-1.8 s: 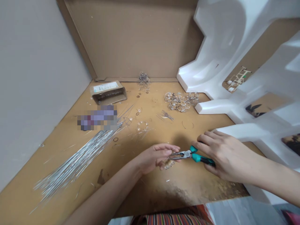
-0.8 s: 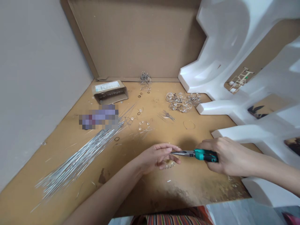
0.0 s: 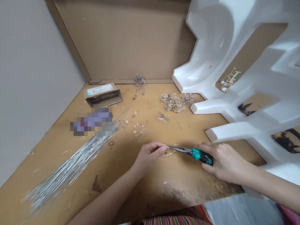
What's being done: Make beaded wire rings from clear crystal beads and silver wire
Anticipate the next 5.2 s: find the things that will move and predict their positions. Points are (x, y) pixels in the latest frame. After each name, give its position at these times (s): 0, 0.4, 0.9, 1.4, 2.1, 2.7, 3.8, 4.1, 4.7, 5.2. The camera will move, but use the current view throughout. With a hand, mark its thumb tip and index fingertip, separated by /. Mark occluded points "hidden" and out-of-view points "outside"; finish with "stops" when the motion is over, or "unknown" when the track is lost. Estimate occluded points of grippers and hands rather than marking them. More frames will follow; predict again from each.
teal-handled needle-nose pliers: (195, 154) (193, 154) (195, 155) (196, 157) (192, 160) (190, 159) (194, 155) (194, 156) stops
wire ring with clear crystal beads: (166, 153) (168, 154) (167, 153) (172, 159) (169, 157) (172, 152) stops
left hand: (168, 148)/(168, 151) (167, 148)/(168, 152) (167, 149)/(168, 152) (167, 149)/(167, 154) (168, 150)/(171, 155) (173, 155)/(173, 151) (170, 152)/(173, 155) (169, 151)/(173, 155) (167, 150)/(171, 161) (166, 150)/(168, 164)
right hand: (205, 160)/(197, 155) (204, 161)/(195, 153) (205, 162)/(196, 152) (204, 166)/(197, 166) (199, 170)/(193, 170) (195, 170)/(186, 167) (203, 164)/(190, 153) (205, 165)/(192, 153) (202, 164)/(197, 152) (201, 163)/(196, 151)

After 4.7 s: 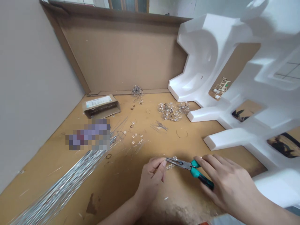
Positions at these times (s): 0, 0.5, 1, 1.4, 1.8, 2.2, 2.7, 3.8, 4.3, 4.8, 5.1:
teal-handled needle-nose pliers: (194, 169) (194, 169) (194, 167) (195, 159) (182, 157) (187, 149) stops
wire ring with clear crystal beads: (172, 163) (172, 165) (171, 167) (163, 162) (171, 164) (166, 161) (166, 162) (167, 165) (168, 165) (167, 170) (166, 174)
left hand: (166, 162)/(171, 173) (165, 162)/(168, 177) (166, 160)/(170, 168) (157, 152)/(162, 155) (163, 156)/(168, 159) (163, 156)/(167, 159) (165, 158)/(163, 160) (161, 157)/(159, 158) (162, 157)/(159, 159) (159, 152)/(162, 158) (158, 154)/(161, 159)
right hand: (202, 175)/(196, 162) (201, 174)/(195, 161) (203, 175)/(195, 162) (201, 166)/(193, 155) (181, 161)/(178, 150) (168, 153)/(167, 158) (167, 161)/(166, 162) (167, 157)/(164, 158) (167, 156)/(166, 159) (167, 160)/(167, 165) (166, 163)/(165, 167)

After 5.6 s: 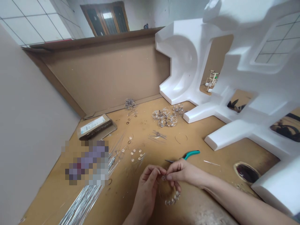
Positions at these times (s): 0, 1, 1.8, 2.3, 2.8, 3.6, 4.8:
wire ring with clear crystal beads: (170, 191) (168, 177) (167, 176) (167, 178) (168, 180) (166, 179) (170, 188)
right hand: (167, 178)/(168, 183) (167, 167)/(167, 170) (167, 166)/(168, 169) (168, 168)/(169, 171) (167, 168)/(169, 169) (168, 169)/(166, 169) (156, 139)/(158, 135)

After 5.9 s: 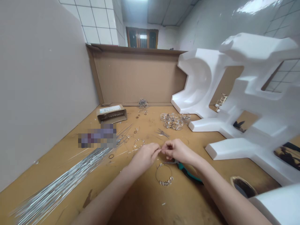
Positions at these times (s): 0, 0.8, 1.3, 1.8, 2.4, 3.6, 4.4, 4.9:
teal-handled needle-nose pliers: (182, 166) (182, 166) (182, 166) (182, 162) (189, 157) (185, 155) (193, 157) (186, 157)
short silver wire pin: (161, 149) (159, 152) (158, 152) (158, 154) (157, 154) (159, 157) (159, 159) (158, 153)
left hand: (160, 150)/(160, 155) (159, 151)/(157, 154) (159, 150)/(157, 152) (159, 150)/(156, 153) (158, 152)/(155, 155) (160, 156)/(155, 159) (163, 159)/(158, 164) (160, 154)/(155, 158)
right hand: (163, 151)/(163, 154) (160, 153)/(161, 155) (158, 154)/(161, 157) (181, 171)/(178, 151) (192, 160)/(189, 152) (189, 152)/(184, 148) (209, 163)/(198, 160) (196, 152)/(185, 148)

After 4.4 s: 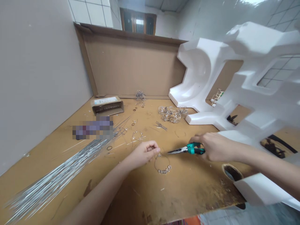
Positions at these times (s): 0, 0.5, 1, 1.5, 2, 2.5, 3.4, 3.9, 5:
teal-handled needle-nose pliers: (191, 148) (185, 148) (182, 148) (183, 148) (184, 153) (188, 152) (191, 147) stops
short silver wire pin: (159, 150) (158, 144) (158, 143) (159, 144) (160, 144) (160, 142) hidden hidden hidden
left hand: (163, 150)/(158, 154) (160, 145)/(155, 148) (160, 145)/(155, 149) (161, 146)/(156, 150) (160, 146)/(159, 152) (159, 143)/(157, 148) (160, 149)/(158, 151) (155, 157)/(157, 159) (164, 149)/(161, 152)
right hand: (205, 152)/(195, 150) (195, 143)/(184, 139) (191, 143)/(181, 140) (191, 144)/(182, 141) (192, 157)/(190, 156) (188, 156)/(193, 151) (165, 143)/(165, 147) (167, 149)/(165, 153) (165, 150)/(163, 152)

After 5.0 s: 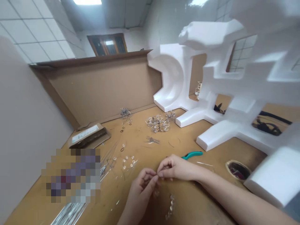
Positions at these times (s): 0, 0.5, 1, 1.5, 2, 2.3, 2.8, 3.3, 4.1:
teal-handled needle-nose pliers: (186, 159) (186, 159) (186, 159) (186, 159) (186, 159) (186, 159) (186, 159) (185, 166) (187, 173)
wire ring with clear crystal beads: (165, 199) (160, 188) (158, 178) (157, 182) (158, 184) (157, 185) (155, 189) (152, 196) (150, 204)
short silver wire pin: hidden (154, 166) (145, 159) hidden hidden hidden hidden hidden hidden
left hand: (158, 176)/(157, 179) (149, 169)/(146, 171) (143, 166)/(141, 169) (149, 168)/(148, 172) (149, 168)/(149, 174) (147, 167)/(148, 175) (145, 165)/(150, 169) (145, 167)/(149, 172) (144, 169)/(150, 175)
right hand: (158, 176)/(158, 179) (160, 175)/(164, 185) (158, 167)/(157, 171) (157, 172)/(158, 175) (157, 173)/(156, 176) (157, 172)/(155, 175) (157, 173)/(154, 176) (188, 172)/(181, 155) (200, 180)/(196, 178)

